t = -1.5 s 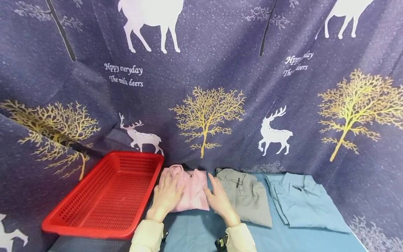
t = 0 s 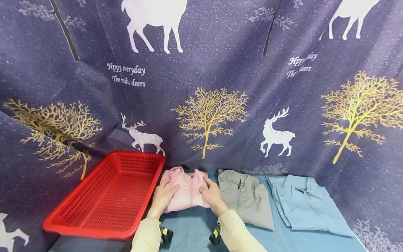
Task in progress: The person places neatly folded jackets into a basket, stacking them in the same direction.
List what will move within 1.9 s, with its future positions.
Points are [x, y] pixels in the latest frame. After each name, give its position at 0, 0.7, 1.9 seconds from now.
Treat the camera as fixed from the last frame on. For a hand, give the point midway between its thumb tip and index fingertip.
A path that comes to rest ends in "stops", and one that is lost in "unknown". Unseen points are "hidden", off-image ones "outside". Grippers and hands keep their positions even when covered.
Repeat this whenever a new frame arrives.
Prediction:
folded pink jacket: [186, 190] [189, 187] [167, 179]
left hand: [173, 183] [178, 180] [154, 167]
right hand: [201, 183] [206, 184] [187, 177]

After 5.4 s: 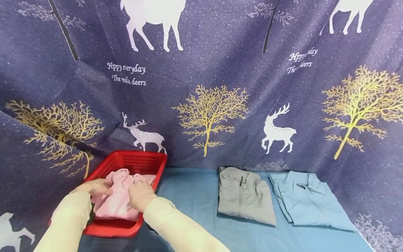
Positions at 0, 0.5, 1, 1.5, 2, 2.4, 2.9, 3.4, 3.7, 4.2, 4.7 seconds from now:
right hand: [130, 200] [141, 206] [175, 194] [215, 183] [254, 178] [265, 184] [265, 188] [265, 189] [262, 190] stops

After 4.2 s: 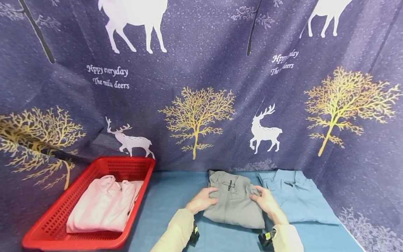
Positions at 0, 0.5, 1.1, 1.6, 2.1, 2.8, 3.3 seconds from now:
folded grey jacket: [234, 200] [233, 198] [231, 195] [219, 191] [194, 183] [139, 181] [107, 193]
left hand: [218, 196] [217, 194] [216, 190] [204, 186] [179, 177] [126, 172] [94, 184]
right hand: [250, 193] [249, 191] [248, 186] [236, 179] [213, 171] [161, 169] [129, 178]

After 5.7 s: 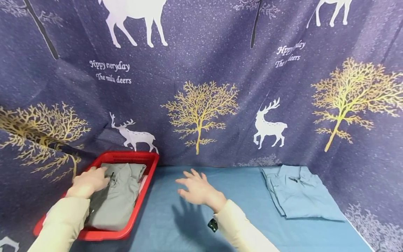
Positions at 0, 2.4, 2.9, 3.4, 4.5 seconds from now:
folded light blue jacket: [300, 193] [299, 194] [297, 196] [296, 195] [263, 188]
left hand: [109, 174] [276, 186] [278, 191] [278, 193] [243, 181]

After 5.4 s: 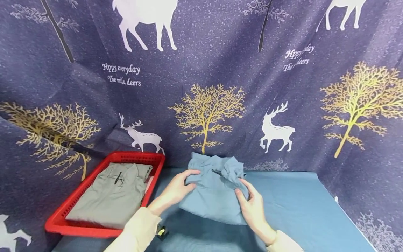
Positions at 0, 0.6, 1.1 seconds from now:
folded light blue jacket: [215, 188] [176, 183] hidden
left hand: [198, 179] [158, 174] unknown
right hand: [237, 184] [196, 179] unknown

